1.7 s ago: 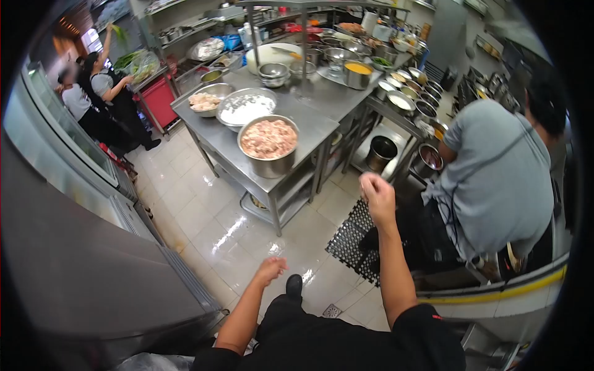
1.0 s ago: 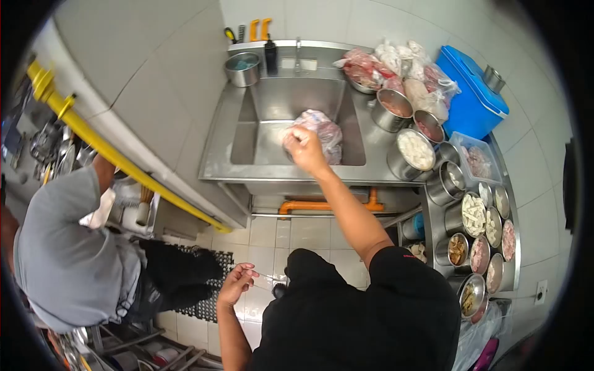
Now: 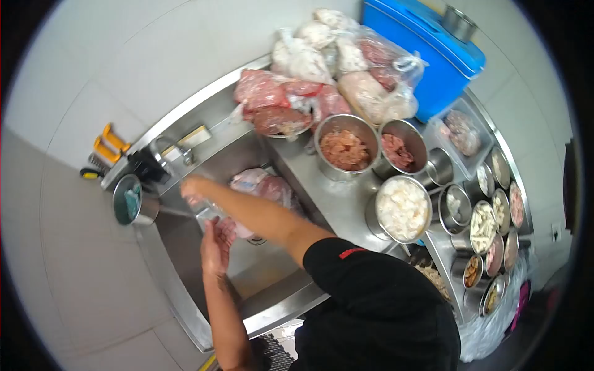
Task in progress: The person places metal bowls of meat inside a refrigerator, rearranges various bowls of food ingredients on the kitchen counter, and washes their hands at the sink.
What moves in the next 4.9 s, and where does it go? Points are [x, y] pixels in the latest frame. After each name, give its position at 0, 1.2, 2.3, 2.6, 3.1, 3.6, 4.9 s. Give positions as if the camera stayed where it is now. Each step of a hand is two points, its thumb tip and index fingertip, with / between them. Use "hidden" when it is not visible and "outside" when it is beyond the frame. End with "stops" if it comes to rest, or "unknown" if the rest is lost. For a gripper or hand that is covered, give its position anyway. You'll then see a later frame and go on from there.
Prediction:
left hand: [207, 221]/[222, 218] [208, 196]/[209, 189] outside outside outside outside outside
right hand: [189, 199]/[189, 192] [191, 169]/[190, 157] [243, 370]/[234, 364] [274, 368]/[274, 354] [277, 360]/[275, 354] outside/[287, 369] outside

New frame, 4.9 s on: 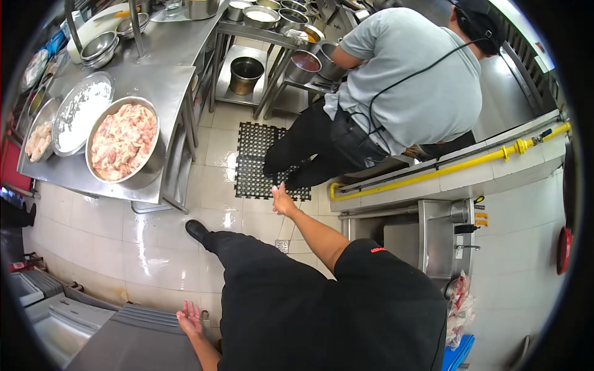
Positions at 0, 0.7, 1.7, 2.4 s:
left hand: [178, 309]/[181, 309] [121, 267]/[123, 266] [40, 269]/[43, 269] [16, 199]/[18, 196]
right hand: [273, 188]/[287, 183] [280, 186]/[278, 188] [95, 235]/[97, 238] [56, 226]/[58, 228]

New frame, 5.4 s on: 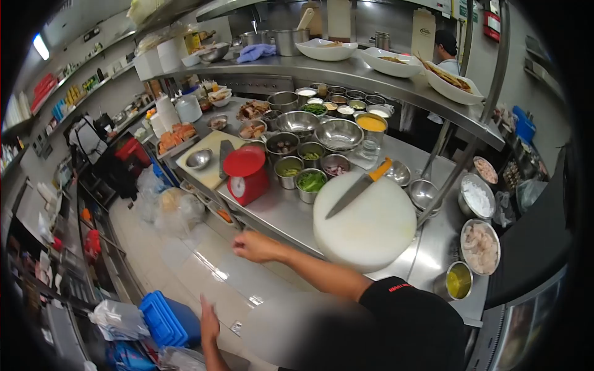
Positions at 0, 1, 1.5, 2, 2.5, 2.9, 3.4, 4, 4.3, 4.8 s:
blue-purple cloth: [255, 53] [262, 49] [231, 120] outside outside [496, 333] [510, 323] [518, 271] [518, 240] [505, 173]
left hand: [213, 310]/[205, 300] [255, 51]/[249, 45] [214, 122]/[227, 113] [428, 367]/[438, 355] [521, 259]/[516, 249] [512, 327]/[513, 321] [517, 301]/[514, 292] [509, 223]/[503, 222] [498, 208]/[489, 209] [484, 207]/[477, 209]
right hand: [239, 250]/[237, 245] [389, 307]/[382, 311] [384, 305]/[380, 304] outside outside/[467, 370] [504, 330]/[498, 326] [514, 316]/[508, 317] [524, 265]/[518, 262] [520, 236]/[517, 235] [506, 169]/[502, 167]

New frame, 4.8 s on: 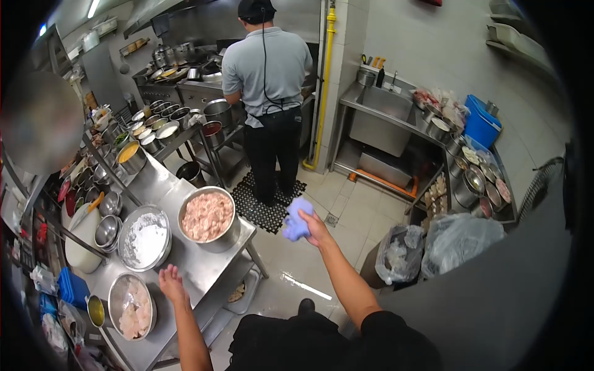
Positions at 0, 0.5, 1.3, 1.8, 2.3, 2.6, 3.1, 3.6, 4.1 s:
blue-purple cloth: [297, 220] [250, 200] [180, 211] [202, 201] [203, 204] [192, 206] [221, 196] [223, 206] [261, 203]
left hand: [165, 269]/[164, 266] [177, 234]/[174, 231] [181, 210]/[183, 221] [183, 216]/[189, 225] [192, 246]/[198, 248] [185, 237]/[194, 244] [223, 230]/[227, 230] [226, 229]/[226, 228] [254, 247]/[254, 237]
right hand: [301, 211]/[297, 205] [248, 184]/[242, 184] [179, 186]/[178, 199] [216, 182]/[209, 187] [204, 178]/[200, 188] [193, 185]/[190, 197] [231, 175]/[222, 184] [236, 196]/[228, 197] [260, 181]/[260, 186]

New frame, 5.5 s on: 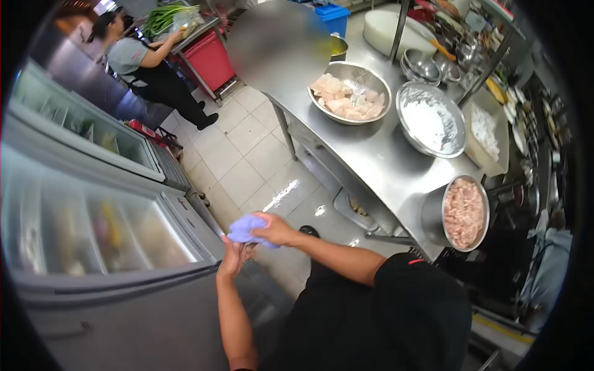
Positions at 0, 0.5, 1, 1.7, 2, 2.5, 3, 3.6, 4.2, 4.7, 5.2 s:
blue-purple cloth: [249, 230] [285, 78] [291, 77] [291, 77] [291, 77] [291, 77] [291, 77] [291, 77] [291, 77] [291, 77] hidden
gray refrigerator door: [130, 329] [130, 329] [130, 329] [130, 329] [130, 329] [130, 329] [130, 329] [130, 329] outside outside outside
left hand: [225, 233]/[246, 226] [220, 227]/[214, 231] [184, 199]/[191, 200] [229, 256]/[252, 274] [155, 269]/[151, 282] [226, 254]/[254, 268] [263, 227]/[281, 231] [232, 249]/[245, 252] [231, 236]/[247, 242] [242, 238]/[255, 245] [237, 258]/[250, 267]
right hand: [251, 231]/[247, 217] [271, 83]/[282, 64] [102, 140]/[97, 138] [89, 232]/[107, 249] [116, 273]/[132, 288] [136, 299]/[132, 306] [126, 295]/[120, 303] [147, 295]/[143, 300] [149, 297]/[142, 300] [153, 303]/[147, 305] [172, 268]/[170, 275]

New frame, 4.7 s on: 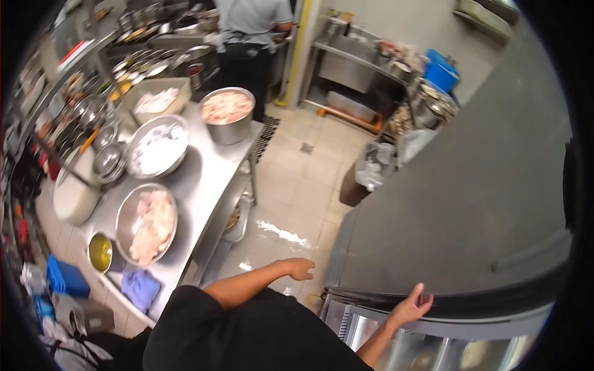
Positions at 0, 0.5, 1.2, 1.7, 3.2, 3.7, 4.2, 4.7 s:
gray refrigerator door: [459, 209] [503, 180] [399, 57] [400, 66] [425, 38] stops
small steel food canister: hidden hidden [522, 142] [522, 142] [522, 142] [522, 142] [531, 145] [539, 132]
left hand: [314, 276]/[312, 266] [333, 264]/[333, 254] [269, 152]/[271, 150] [279, 129]/[279, 132] unknown
right hand: [423, 284]/[430, 292] [381, 288]/[388, 287] [354, 257]/[354, 257] [344, 199]/[348, 200] unknown

